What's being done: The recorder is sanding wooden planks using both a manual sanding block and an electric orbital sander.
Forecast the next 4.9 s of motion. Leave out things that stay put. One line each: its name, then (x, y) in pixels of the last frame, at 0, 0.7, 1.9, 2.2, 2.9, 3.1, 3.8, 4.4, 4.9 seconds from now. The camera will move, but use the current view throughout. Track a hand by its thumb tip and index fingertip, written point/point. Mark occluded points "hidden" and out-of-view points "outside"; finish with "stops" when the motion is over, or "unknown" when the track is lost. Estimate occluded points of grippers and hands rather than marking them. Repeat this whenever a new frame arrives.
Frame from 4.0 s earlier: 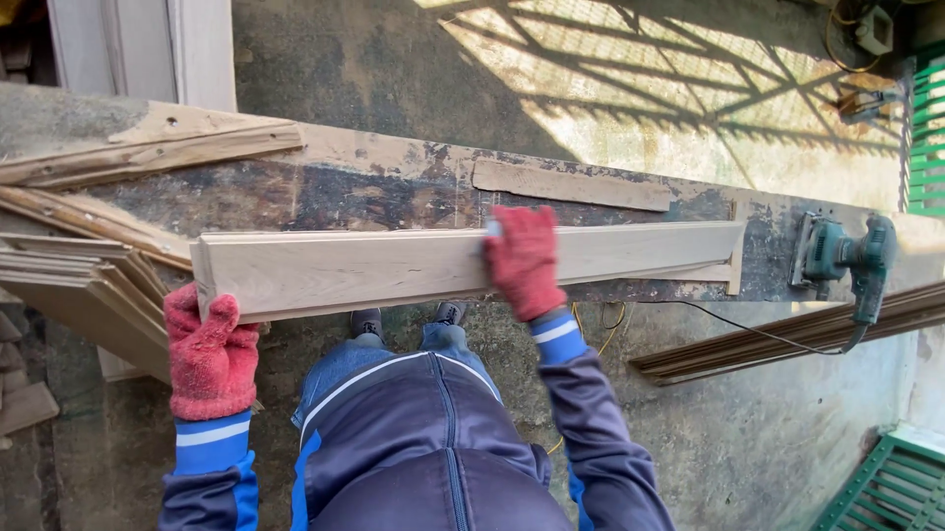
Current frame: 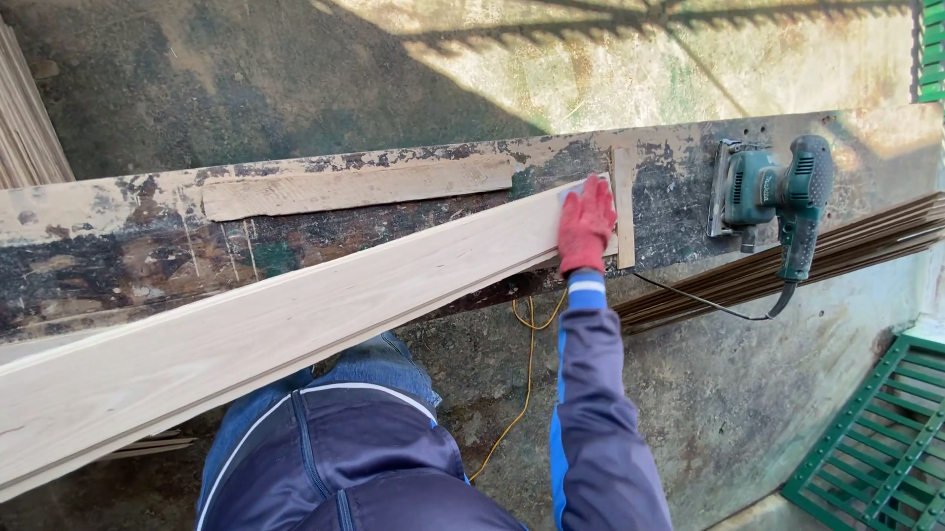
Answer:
pale wooden plank: hidden hidden hidden hidden hidden (294, 320) (248, 325) (296, 294) (270, 309)
blue sandpaper pad: (570, 193) (524, 225) (561, 229) (585, 201) (423, 262) (479, 230) outside (19, 421) outside
right hand: (568, 194)/(590, 177) (519, 225)/(541, 194) (566, 218)/(590, 215) (591, 198)/(611, 201) (428, 263)/(457, 215) (471, 238)/(494, 194) outside (8, 439)/outside outside

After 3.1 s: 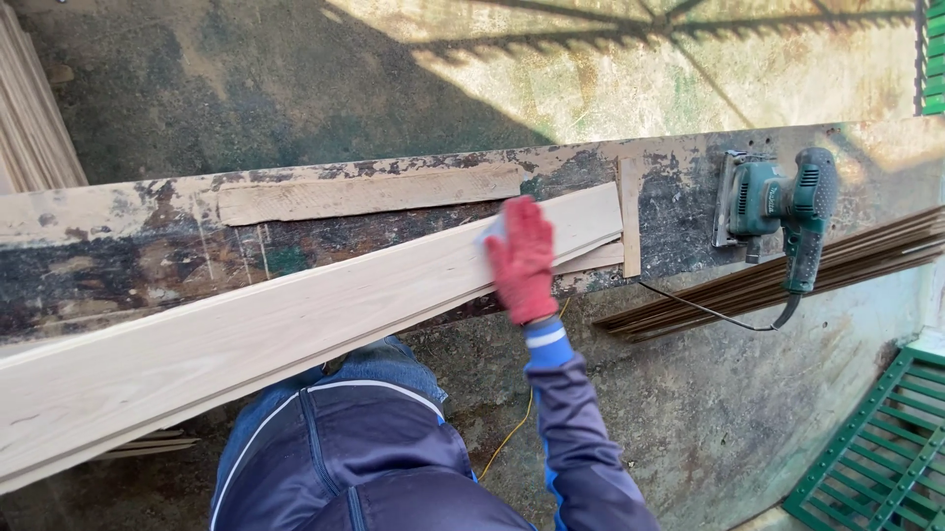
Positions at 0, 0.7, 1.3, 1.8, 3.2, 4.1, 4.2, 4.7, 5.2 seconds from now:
pale wooden plank: (310, 320) (268, 324) (314, 294) (289, 309) (277, 318) (310, 310) (309, 310) (336, 294) (331, 299)
blue sandpaper pad: (493, 233) outside outside outside outside (393, 271) (462, 251) (469, 234) (394, 271)
left hand: outside/(10, 278) outside outside outside outside outside outside (272, 281)/(232, 251) (274, 280)/(234, 251)
right hand: (485, 241)/(508, 198) (35, 487)/outside (44, 432)/(19, 360) outside outside (413, 279)/(424, 240) (467, 262)/(484, 228) (468, 255)/(476, 220) (398, 288)/(403, 247)

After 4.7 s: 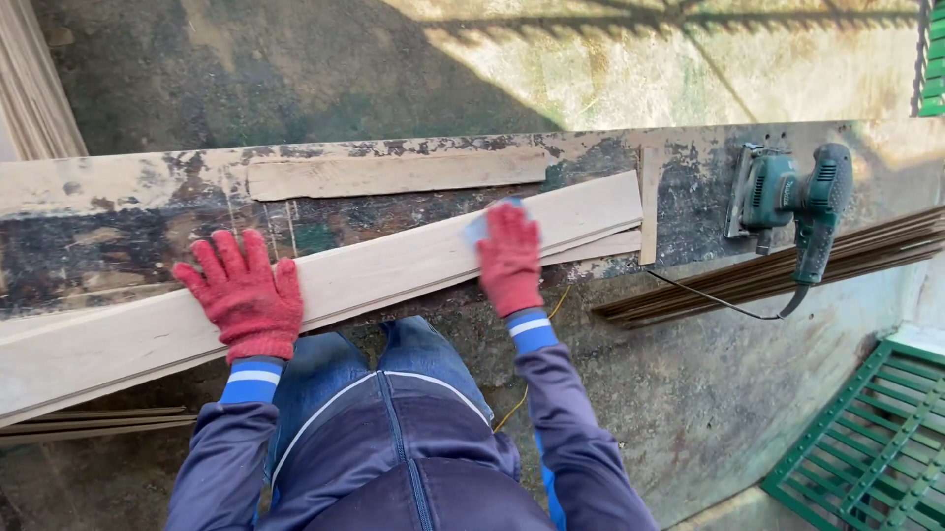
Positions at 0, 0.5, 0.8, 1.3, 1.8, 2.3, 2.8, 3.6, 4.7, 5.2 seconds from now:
pale wooden plank: (347, 280) (342, 285) (353, 282) (367, 273) (370, 278) (380, 264) (416, 264) (331, 293) (331, 456) outside
blue sandpaper pad: (484, 226) (413, 259) (584, 203) (587, 213) (604, 214) (648, 195) (673, 182) (681, 236) stops
left hand: (289, 265)/(250, 235) (292, 265)/(253, 235) (291, 271)/(258, 240) (464, 234)/(452, 200) (465, 234)/(452, 203) (475, 239)/(457, 205) (424, 246)/(397, 221) outside/(12, 421) outside outside
right hand: (478, 245)/(488, 211) (411, 275)/(417, 236) (575, 216)/(598, 193) (579, 227)/(596, 198) (593, 236)/(620, 197) (632, 219)/(658, 180) (625, 209)/(641, 183) (499, 305)/(498, 293) outside outside

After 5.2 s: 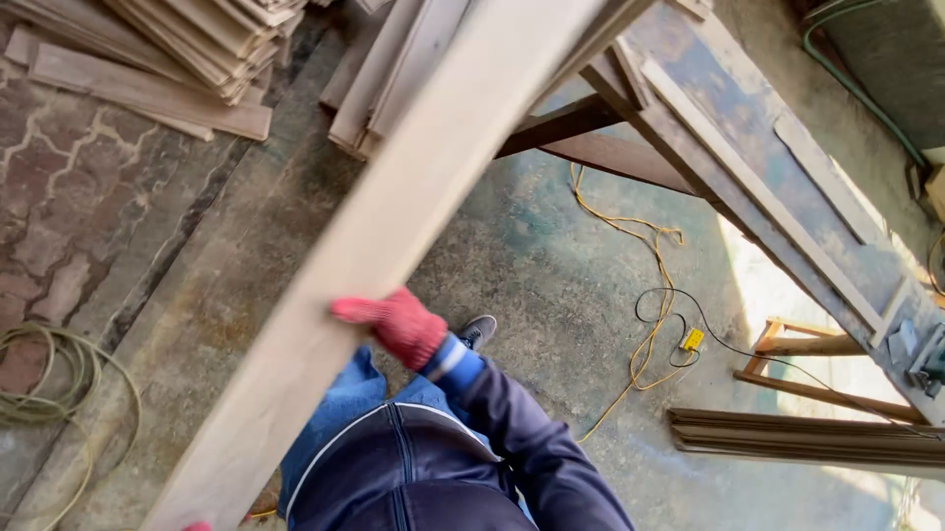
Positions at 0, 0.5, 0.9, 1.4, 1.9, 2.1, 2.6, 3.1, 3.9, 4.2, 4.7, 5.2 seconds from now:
pale wooden plank: (369, 251) (286, 243) (360, 146) (426, 17) (432, 41) (440, 57) (462, 37) (453, 40) hidden hidden hidden hidden
pinkish wooden plank with dark grain: (551, 75) (551, 75) (551, 75) (551, 75) (551, 75) (551, 75) (551, 75) (551, 75) (551, 75) (518, 124) (508, 135) (402, 230)
right hand: (337, 314)/(346, 278) (288, 247)/(304, 238) (380, 177)/(382, 174) (380, 161)/(372, 169) (376, 194)/(374, 199) (393, 196)/(393, 200) (428, 126)/(432, 138) (400, 153)/(417, 152) (478, 231)/(480, 236) (604, 57)/(647, 48) (584, 75)/(611, 72) (494, 242)/(515, 235)

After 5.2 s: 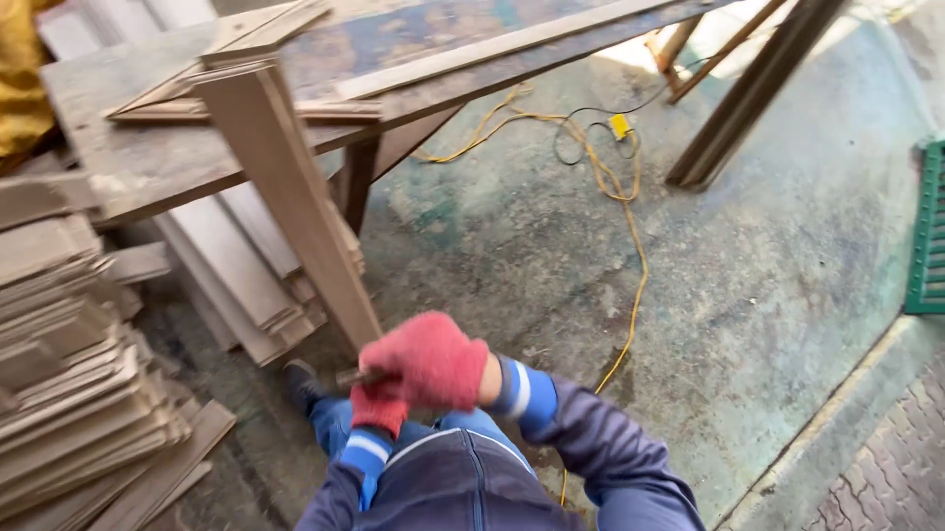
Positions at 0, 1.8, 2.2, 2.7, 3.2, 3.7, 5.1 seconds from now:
pinkish wooden plank with dark grain: (354, 378) (576, 40) (519, 43) (527, 47) (528, 40) (542, 55) (471, 48)
left hand: (359, 369)/(395, 363) (665, 10)/(667, 17) (618, 6)/(612, 21) (546, 6)/(509, 1) (558, 1)/outside (560, 7)/outside (638, 9)/(617, 10)
right hand: (377, 390)/(383, 366) outside outside outside outside outside unknown

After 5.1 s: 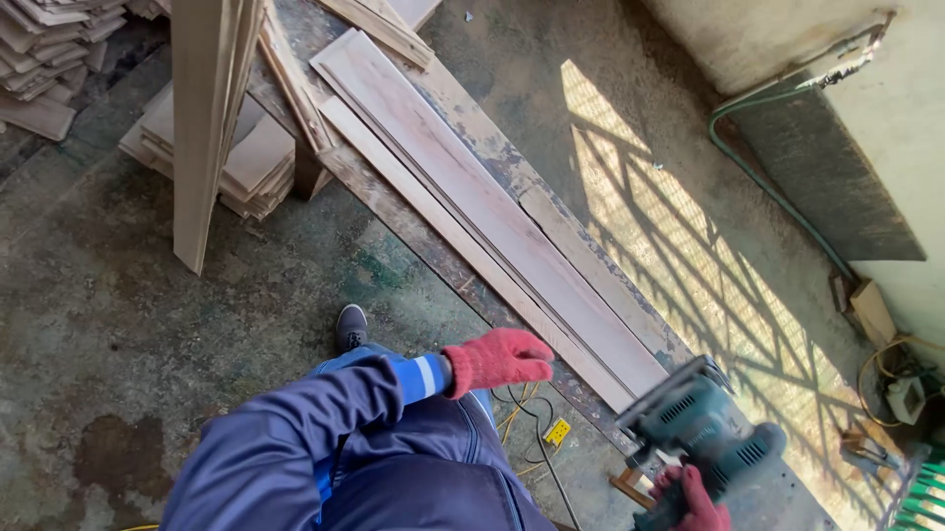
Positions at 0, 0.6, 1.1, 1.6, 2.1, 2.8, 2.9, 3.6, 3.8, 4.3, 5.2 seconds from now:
teal electric orbital sander: hidden (519, 199) (486, 173) (433, 120) (374, 44) (348, 6) (341, 6) (396, 74) (432, 126) (520, 207) (468, 160)
left hand: (547, 373)/(548, 350) (585, 224)/(584, 236) (547, 201)/(556, 213) (494, 144)/(502, 159) (420, 52)/(427, 77) (399, 18)/(407, 53) (395, 17)/(404, 51) (451, 88)/(452, 111) (490, 142)/(487, 156) (573, 240)/(566, 246) (520, 186)/(515, 198)

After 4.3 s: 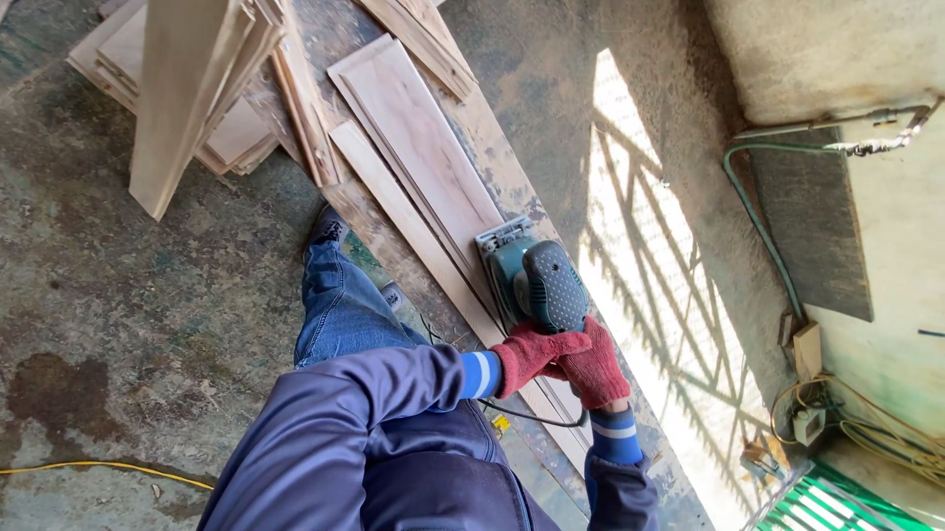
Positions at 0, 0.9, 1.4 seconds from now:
teal electric orbital sander: (537, 280) (494, 225) (410, 87)
left hand: (587, 339)/(574, 328) (547, 281)/(535, 274) (471, 128)/(463, 139)
right hand: (546, 335)/(553, 346) (505, 284)/(517, 277) (430, 154)/(448, 156)

